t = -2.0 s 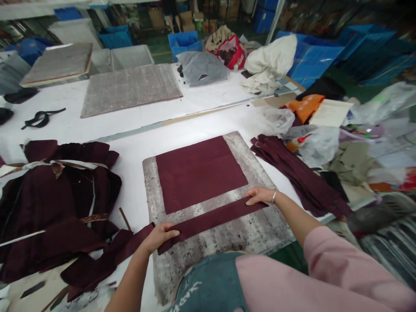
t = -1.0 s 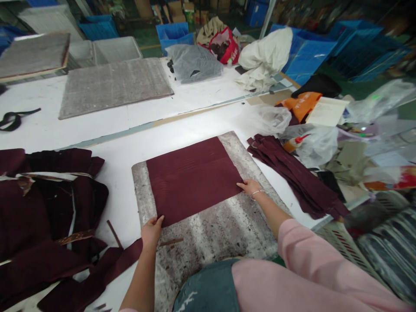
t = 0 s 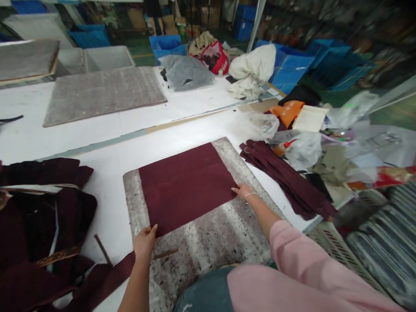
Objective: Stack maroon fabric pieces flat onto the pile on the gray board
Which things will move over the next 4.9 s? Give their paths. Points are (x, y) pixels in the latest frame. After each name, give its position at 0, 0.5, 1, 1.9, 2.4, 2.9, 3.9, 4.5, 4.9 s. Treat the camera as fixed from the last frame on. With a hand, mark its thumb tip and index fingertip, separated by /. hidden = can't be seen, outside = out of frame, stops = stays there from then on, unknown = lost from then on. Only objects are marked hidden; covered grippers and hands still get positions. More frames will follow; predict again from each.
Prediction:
maroon fabric strip: outside outside outside outside outside outside (156, 289) (156, 300) (166, 288)
maroon fabric strip: hidden hidden hidden hidden hidden outside (155, 292) (153, 307) (161, 291)
left hand: (156, 225)/(154, 232) (156, 225)/(154, 232) (151, 230)/(145, 229) (173, 236)/(163, 224) (173, 234)/(166, 225) (70, 310)/(75, 305) (150, 298)/(164, 293) outside/(161, 286) outside/(172, 274)
right hand: (231, 188)/(234, 192) (232, 188)/(235, 192) (231, 189)/(239, 193) (225, 208)/(224, 196) unknown

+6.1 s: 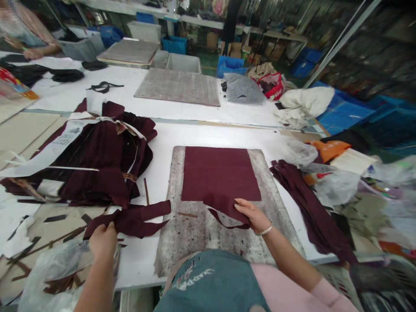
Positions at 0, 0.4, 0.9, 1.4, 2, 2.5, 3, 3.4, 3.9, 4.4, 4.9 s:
maroon fabric strip: (226, 206) (239, 230) (227, 221) (222, 196) (219, 198) (223, 198) (220, 198) (219, 197) (221, 196) (225, 199) (225, 199)
left hand: (115, 222)/(113, 229) (206, 213)/(205, 195) (200, 220)/(195, 221) (192, 197)/(187, 199) (187, 193)/(184, 199) (184, 197)/(181, 195) (185, 193)/(182, 198) (185, 193)/(181, 198) (187, 194)/(184, 193) (186, 195)/(182, 193) (185, 193)/(183, 188)
right hand: (234, 207)/(230, 202) (231, 222)/(224, 221) (260, 226)/(256, 224) (256, 197)/(254, 198) (258, 197)/(260, 198) (254, 196)/(257, 202) (254, 196)/(255, 200) (254, 196)/(256, 200) (258, 196)/(263, 201) (225, 210)/(227, 195) (252, 205)/(254, 194)

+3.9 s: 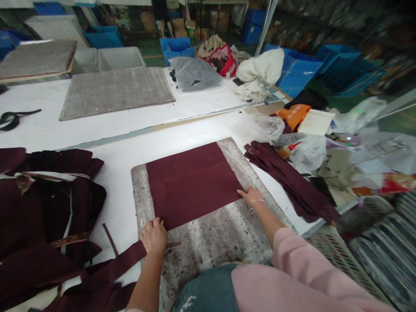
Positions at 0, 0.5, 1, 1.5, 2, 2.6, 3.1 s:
maroon fabric strip: (104, 297) (104, 297) (104, 297) (104, 297) (106, 311) outside (190, 310)
left hand: (162, 222)/(158, 220) (161, 222)/(157, 221) (158, 224)/(155, 217) (182, 225)/(171, 216) outside outside (158, 292)/(171, 277)
right hand: (239, 190)/(247, 192) (209, 222)/(207, 203) (236, 202)/(236, 189) unknown

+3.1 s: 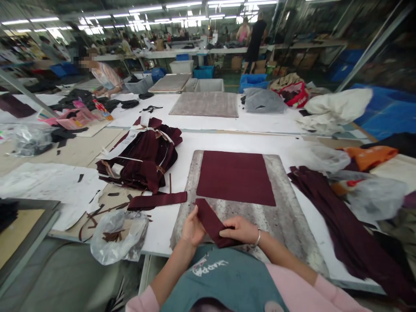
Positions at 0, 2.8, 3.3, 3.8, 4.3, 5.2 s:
maroon fabric strip: (213, 224) (286, 208) (303, 206) (325, 211) (292, 215) (264, 202)
left hand: (199, 206)/(206, 206) (251, 159)/(249, 157) (247, 160)/(252, 162) (305, 220)/(302, 179) (270, 196)/(280, 191) (239, 181)/(245, 175)
right hand: (221, 234)/(226, 238) (327, 220)/(323, 222) (347, 218)/(329, 216) (335, 204)/(315, 196) (319, 211)/(304, 202) (296, 213)/(287, 214)

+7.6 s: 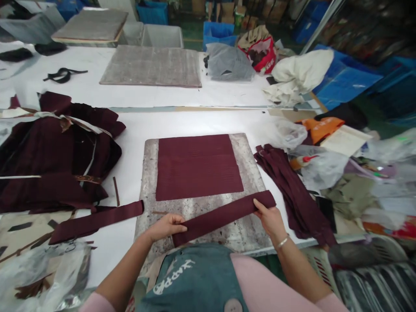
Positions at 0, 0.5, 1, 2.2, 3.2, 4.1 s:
maroon fabric strip: (222, 217) (199, 201) (201, 191) stops
left hand: (188, 230)/(187, 233) (168, 205)/(164, 208) (165, 196)/(160, 197) (160, 195)/(157, 200) (161, 194)/(158, 200) (162, 192)/(154, 192)
right hand: (255, 200)/(256, 197) (244, 193)/(243, 195) (241, 189)/(242, 196) stops

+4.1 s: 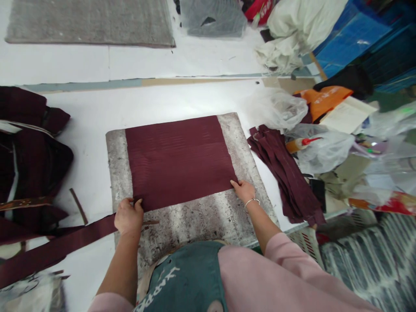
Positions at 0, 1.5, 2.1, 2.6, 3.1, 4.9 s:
maroon fabric strip: (58, 247) (58, 247) (58, 247) (46, 259) (58, 255) (35, 284)
left hand: (140, 200)/(131, 201) (143, 207)/(139, 200) (169, 210)/(155, 198) (116, 224)/(109, 221) (108, 231)/(111, 226) (92, 239)/(74, 233)
right hand: (232, 181)/(236, 189) (220, 202)/(220, 187) (228, 192)/(233, 178) unknown

